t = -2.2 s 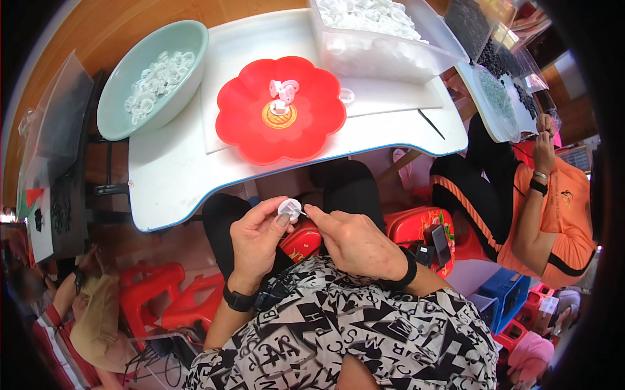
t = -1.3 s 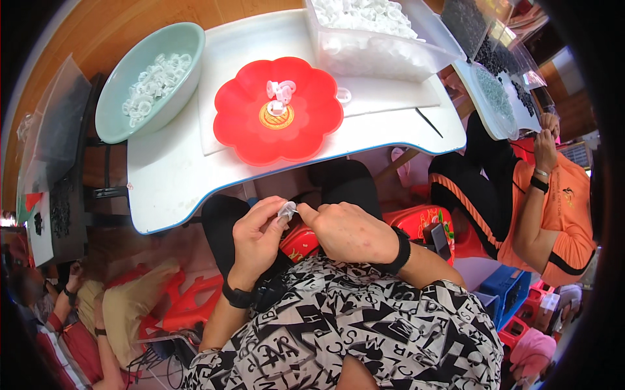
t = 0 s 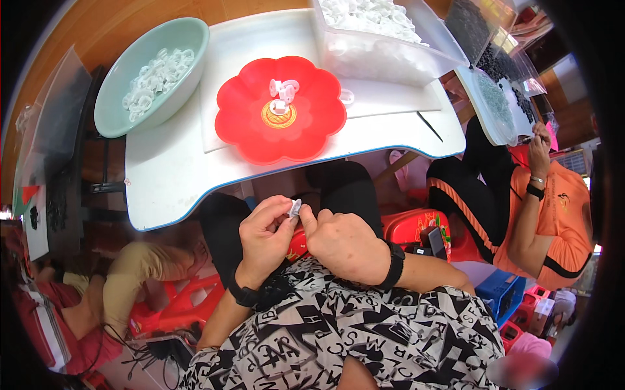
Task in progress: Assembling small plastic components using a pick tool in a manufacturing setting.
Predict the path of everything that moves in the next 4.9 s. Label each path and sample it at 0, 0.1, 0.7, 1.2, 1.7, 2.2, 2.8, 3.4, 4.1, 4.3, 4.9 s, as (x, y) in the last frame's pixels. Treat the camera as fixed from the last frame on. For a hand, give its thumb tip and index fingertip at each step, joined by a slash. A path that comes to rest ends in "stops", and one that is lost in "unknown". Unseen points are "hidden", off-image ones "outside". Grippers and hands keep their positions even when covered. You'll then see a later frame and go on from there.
metal pick tool with purple handle: (304, 215) (304, 215) (304, 214) (305, 216) (314, 212) (324, 208) (307, 216) (302, 218) (328, 210) (342, 206) (353, 202)
small round white plastic part: (295, 208) (298, 209) (293, 207) (296, 208) (298, 209) (275, 198) (288, 204) (294, 212) (282, 193) (180, 96) hidden
left hand: (293, 219)/(293, 203) (295, 219)/(296, 204) (291, 219)/(292, 200) (295, 220)/(295, 202) (294, 221)/(296, 205) (275, 209)/(268, 187) (284, 213)/(282, 187) (288, 222)/(290, 201) (279, 202)/(276, 181) (174, 111)/(182, 105) (280, 124)/(287, 105)
right hand: (324, 239)/(310, 206) (325, 238)/(311, 207) (334, 240)/(318, 208) (332, 238)/(320, 211) (332, 237)/(320, 213) (345, 226)/(331, 202) (332, 234)/(317, 207) (330, 242)/(316, 212) (345, 227)/(336, 204) (357, 223)/(349, 202) (364, 218)/(359, 198)

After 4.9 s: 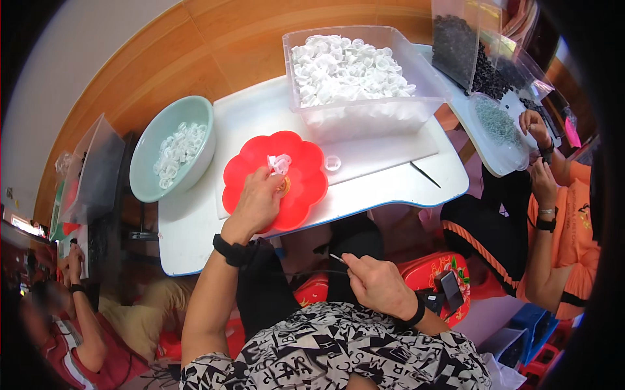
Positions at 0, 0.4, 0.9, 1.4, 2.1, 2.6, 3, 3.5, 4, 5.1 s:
metal pick tool with purple handle: (342, 260) (344, 260) (333, 260) (312, 297) (316, 299) (307, 277) (306, 272) (304, 263) (312, 273) hidden
small round white plastic part: (275, 184) (277, 187) (310, 266) (294, 287) (299, 291) (289, 271) (291, 267) (293, 261) (295, 261) (303, 263)
left hand: (279, 193)/(283, 176) (277, 194)/(278, 185) (299, 269)/(311, 253) (290, 291)/(295, 270) (295, 295)/(301, 273) (286, 277)/(290, 256) (289, 273)/(293, 255) (294, 270)/(294, 252) (296, 273)/(293, 251) (303, 272)/(303, 259)
right hand: (354, 275)/(348, 257) (356, 274)/(350, 256) (320, 270)/(323, 259) (323, 308)/(312, 281) (328, 313)/(313, 283) (323, 296)/(311, 271) (323, 289)/(311, 267) (327, 285)/(318, 270) (321, 285)/(308, 272) (327, 293)/(318, 265)

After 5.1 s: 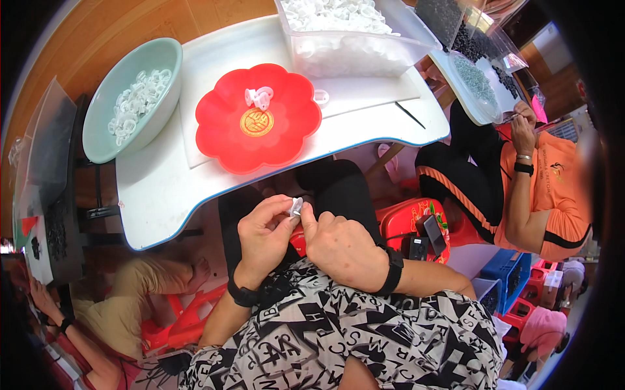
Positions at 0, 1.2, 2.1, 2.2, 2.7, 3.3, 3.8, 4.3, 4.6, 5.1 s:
metal pick tool with purple handle: hidden (305, 215) (334, 198) (336, 199) (330, 203) (319, 193) (311, 206) (304, 222) (301, 219) (304, 215)
small round white plastic part: (261, 100) (261, 100) (261, 100) (261, 100) (256, 96) (305, 200) (287, 210) stops
left hand: (295, 218)/(294, 202) (295, 220)/(299, 203) (123, 96)/(130, 91) (123, 95)/(130, 91) (264, 118)/(272, 102) (297, 217)/(300, 205) (286, 218)/(285, 197) (282, 218)/(284, 198) (280, 216)/(281, 197) (285, 216)/(286, 198)
right hand: (326, 238)/(313, 206) (326, 234)/(320, 207) (351, 214)/(341, 195) (350, 215)/(341, 196) (344, 220)/(335, 200) (310, 205)/(312, 194) (317, 222)/(308, 201) (318, 237)/(299, 201) (318, 233)/(294, 199) (329, 234)/(310, 205)

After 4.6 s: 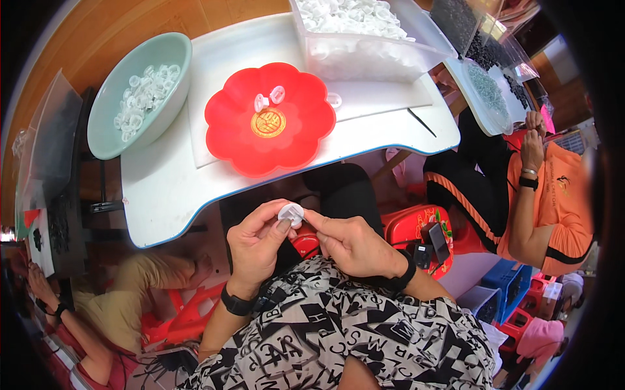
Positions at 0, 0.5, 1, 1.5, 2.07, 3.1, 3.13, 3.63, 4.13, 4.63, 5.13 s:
metal pick tool with purple handle: (310, 225) (313, 221) (311, 223) (308, 212) (315, 219) hidden hidden (318, 220) (319, 225) stops
small round white plastic part: (291, 215) (296, 215) (301, 218) (295, 207) (299, 204) (308, 215) (308, 215) (298, 213) (305, 217) stops
left hand: (288, 222)/(290, 202) (293, 221)/(295, 203) (299, 227)/(301, 210) (295, 215)/(292, 197) (300, 216)/(294, 195) (303, 224)/(307, 213) (303, 223)/(306, 212) (299, 225)/(294, 202) (297, 228)/(299, 206) (296, 224)/(299, 199) (299, 226)/(301, 205)
right hand: (325, 240)/(303, 205) (336, 241)/(318, 211) (338, 248)/(323, 224) (324, 229)/(313, 216) (322, 230)/(306, 213) (332, 243)/(321, 212) (333, 244)/(321, 212) (341, 248)/(329, 214) (341, 250)/(331, 220) unknown

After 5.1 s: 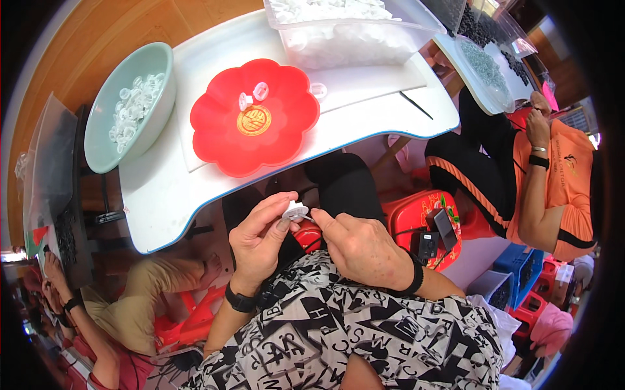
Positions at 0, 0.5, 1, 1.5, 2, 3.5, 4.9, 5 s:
metal pick tool with purple handle: (308, 221) (306, 221) (302, 222) (316, 212) (333, 209) (303, 240) (322, 211) (332, 180)
small round white plastic part: (295, 211) (296, 214) (295, 216) (279, 205) hidden hidden hidden hidden
small round white plastic part: (245, 100) (245, 100) (245, 100) (245, 100) (245, 100) (295, 246) (262, 213) (252, 205)
left hand: (290, 223)/(290, 201) (290, 226)/(290, 205) (290, 226)/(291, 208) (274, 215)/(271, 195) (141, 115)/(153, 109) (287, 245)/(293, 228) (253, 209)/(261, 198) (243, 201)/(251, 190)

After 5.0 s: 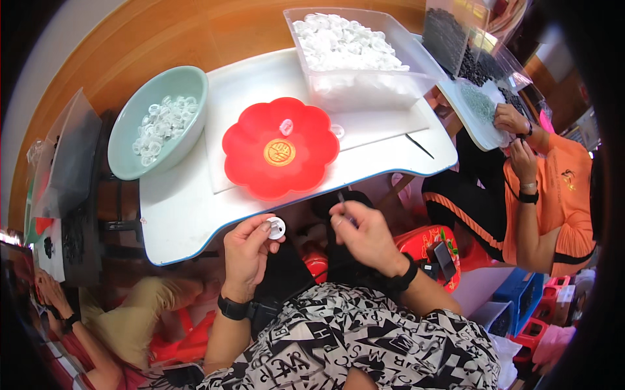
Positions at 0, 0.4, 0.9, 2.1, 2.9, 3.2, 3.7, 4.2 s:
metal pick tool with purple handle: (347, 211) (320, 147) (295, 127) (276, 92) (265, 102) stops
red flower-shaped bowl: (280, 149) (270, 140) (254, 108) stops
small round white plastic part: (274, 228) (254, 197) (229, 110) (255, 88) (238, 88) (243, 90) stops
left hand: (266, 224)/(273, 216) (243, 195)/(250, 187) (220, 109)/(229, 103) (249, 95)/(254, 87) (231, 96)/(237, 91) (235, 98)/(241, 92) stops
right hand: (332, 219)/(331, 216) (306, 153)/(306, 167) (288, 131)/(292, 142) (270, 102)/(264, 99) (278, 111)/(260, 88) (279, 119)/(258, 94) (279, 117)/(257, 94) (280, 114)/(259, 96)

